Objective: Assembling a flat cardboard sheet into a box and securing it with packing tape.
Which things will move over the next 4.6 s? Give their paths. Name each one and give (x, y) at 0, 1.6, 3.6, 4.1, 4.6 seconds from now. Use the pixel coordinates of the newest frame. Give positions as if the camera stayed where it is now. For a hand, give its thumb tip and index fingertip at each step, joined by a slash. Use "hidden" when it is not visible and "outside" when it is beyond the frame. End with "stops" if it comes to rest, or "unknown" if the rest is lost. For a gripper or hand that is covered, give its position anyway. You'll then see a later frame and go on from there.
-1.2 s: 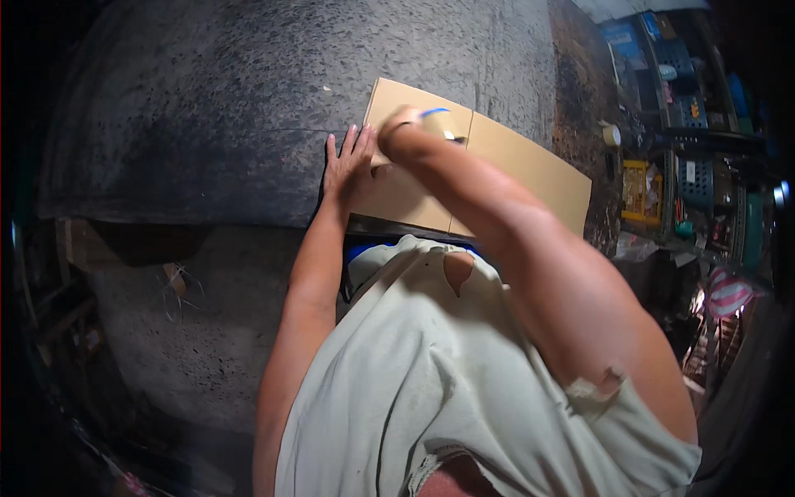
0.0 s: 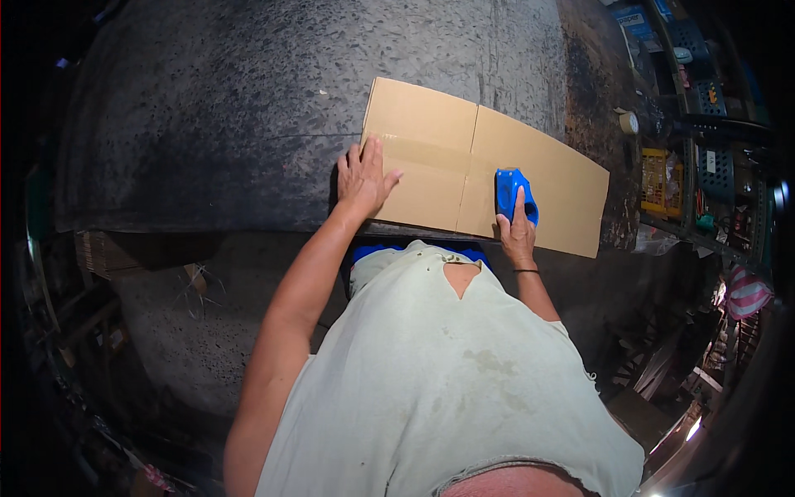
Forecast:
brown cardboard box: (487, 168) (483, 171) (500, 186) stops
blue tape dispenser: (514, 196) (515, 197) (634, 191) (600, 116) (615, 132)
left hand: (401, 178)/(378, 145) (378, 198)/(372, 162) unknown
right hand: (501, 219)/(524, 189) (501, 219)/(524, 189) (621, 199)/(642, 189) (591, 134)/(600, 113) (607, 154)/(619, 143)

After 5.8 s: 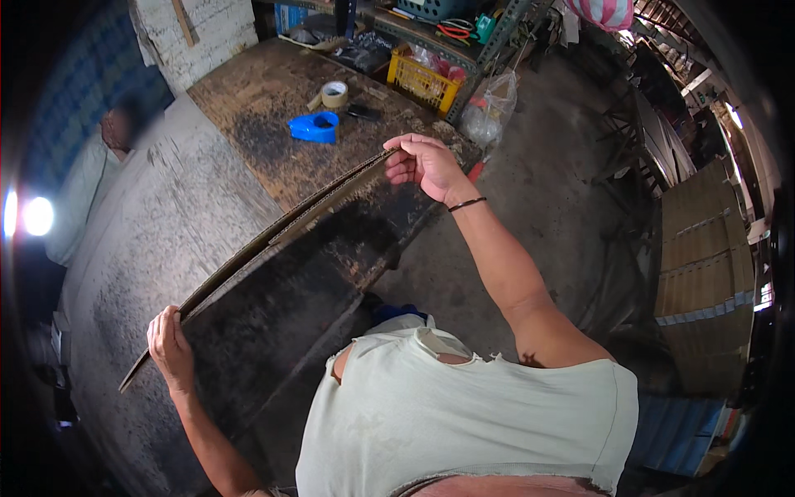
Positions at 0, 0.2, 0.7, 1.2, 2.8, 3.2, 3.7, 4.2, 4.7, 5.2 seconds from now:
brown cardboard box: (267, 242) (259, 257) (241, 277) (240, 278) (298, 325) (253, 312) (244, 296) (241, 309) (252, 290) (260, 272)
left hand: (174, 315)/(174, 310) (162, 302)/(163, 300) (209, 296)/(187, 285) (221, 283)/(200, 269) (299, 397)/(308, 393) (270, 390)/(282, 380) (228, 354)/(200, 350) (233, 341)/(206, 325) (206, 342)/(189, 331) (187, 355)/(175, 357)
right hand: (402, 149)/(389, 147) (390, 154)/(375, 141) (389, 148)/(380, 145) (401, 136)/(386, 142) (294, 274)/(282, 247) (242, 262)/(236, 232) (256, 263)/(257, 255) (304, 211)/(296, 201) (314, 182)/(323, 182) (300, 161)/(300, 162)

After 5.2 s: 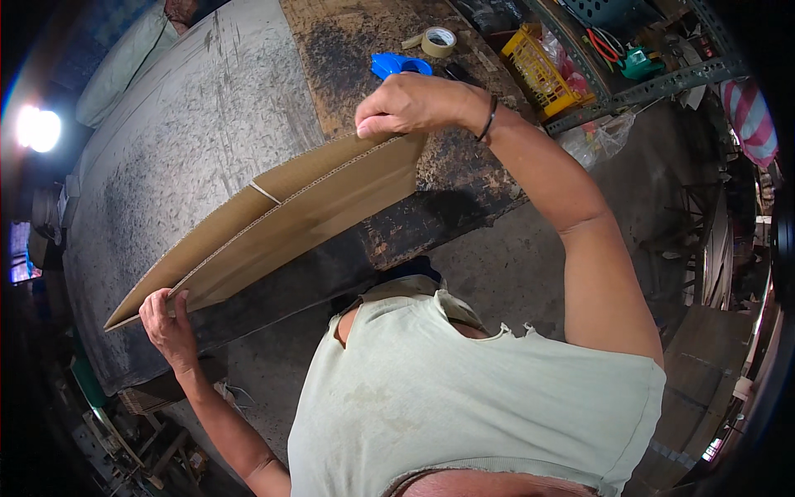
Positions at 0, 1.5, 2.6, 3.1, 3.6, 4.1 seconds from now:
brown cardboard box: (280, 224) (189, 270) (205, 250) (198, 253) (200, 253) (203, 264)
left hand: (179, 292)/(167, 292) (132, 297)/(117, 277) (136, 209)/(129, 223) (130, 209)/(128, 219) (93, 285)/(87, 277) (181, 298)/(159, 269)
right hand: (363, 133)/(364, 129) (358, 168)/(356, 125) (339, 187)/(335, 166) (320, 194)/(312, 159) (280, 247)/(286, 193) (290, 262)/(290, 195)

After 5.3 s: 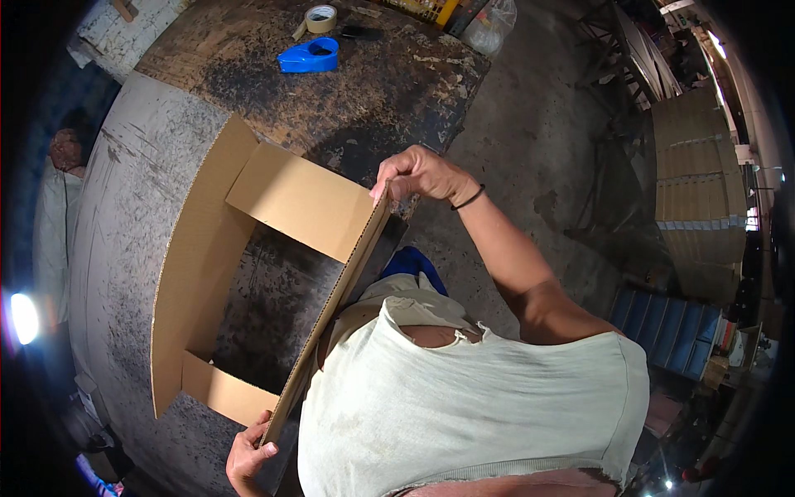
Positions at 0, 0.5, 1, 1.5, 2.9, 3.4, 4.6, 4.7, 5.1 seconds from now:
brown cardboard box: (267, 286) (265, 280) (246, 289) (249, 290) (218, 298) (123, 326) (249, 355) (244, 355) (250, 380)
left hand: (277, 449)/(276, 423) (279, 449)/(277, 424) (287, 450)/(281, 424) (259, 390)/(230, 389) (149, 309)/(144, 319) (125, 376)/(126, 372) (272, 418)/(247, 422) (266, 406)/(236, 416) (222, 441)/(219, 426)
right hand: (386, 198)/(383, 197) (389, 179)/(389, 186) (405, 213)/(368, 197) (340, 183)/(339, 145) (350, 143)/(336, 125) (325, 154)/(315, 112) (335, 265)/(326, 230) (316, 259)/(305, 225) (254, 232)/(258, 213)

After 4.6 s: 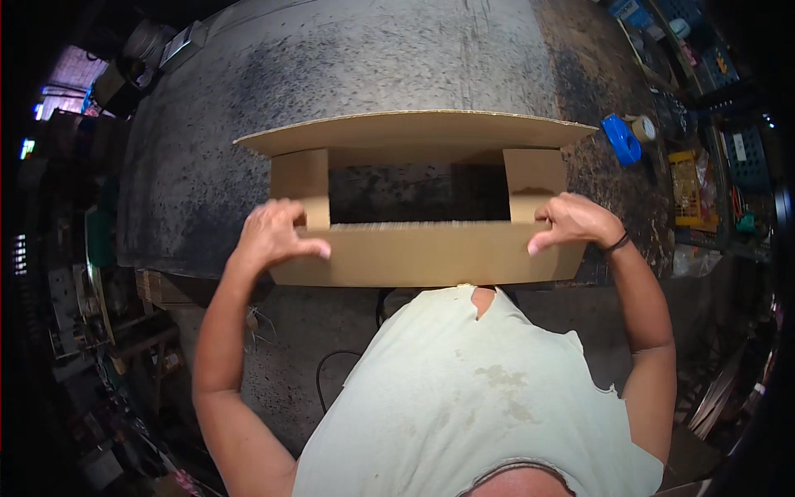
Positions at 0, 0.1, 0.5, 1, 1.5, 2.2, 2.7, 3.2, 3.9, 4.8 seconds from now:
brown cardboard box: (422, 205) (416, 197) (409, 212) (450, 209) (459, 206) (468, 210) (475, 213) (487, 223) (481, 230) (481, 230)
blue tape dispenser: (621, 138) (621, 138) (621, 138) (621, 138) (621, 138) (610, 130) (642, 144) (620, 172) (499, 164) (486, 162)
left hand: (328, 253)/(296, 225) (329, 239)/(294, 209) (254, 203)/(260, 194) (296, 200)/(293, 186) (324, 225)/(303, 199) unknown
right hand: (536, 250)/(549, 227) (529, 231)/(546, 208) (537, 169)/(547, 165) (584, 185)/(589, 178) (621, 151)/(612, 153) (601, 141)/(606, 124) (643, 148)/(645, 137) (646, 189)/(637, 179) (493, 206)/(506, 154) (528, 162)/(535, 155)

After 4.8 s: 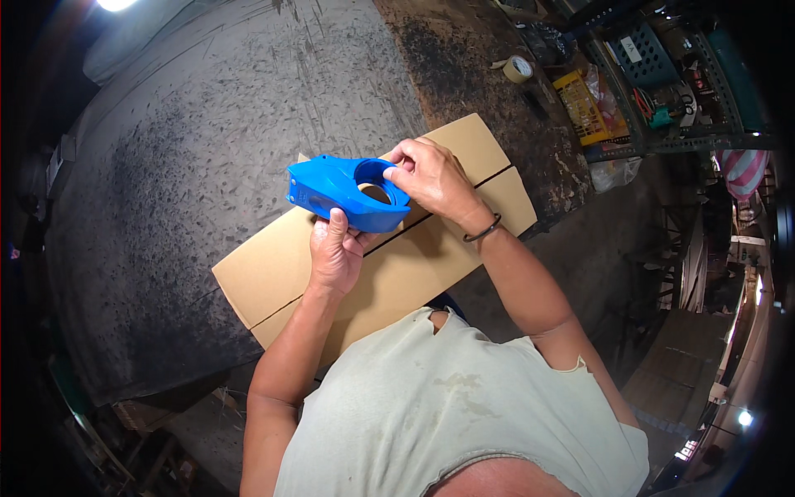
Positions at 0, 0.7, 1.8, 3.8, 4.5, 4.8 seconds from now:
left hand: (335, 208)/(346, 189) (339, 211)/(347, 192) (336, 209)/(346, 190) (352, 217)/(345, 190) (362, 220)/(350, 192) (356, 212)/(348, 188)

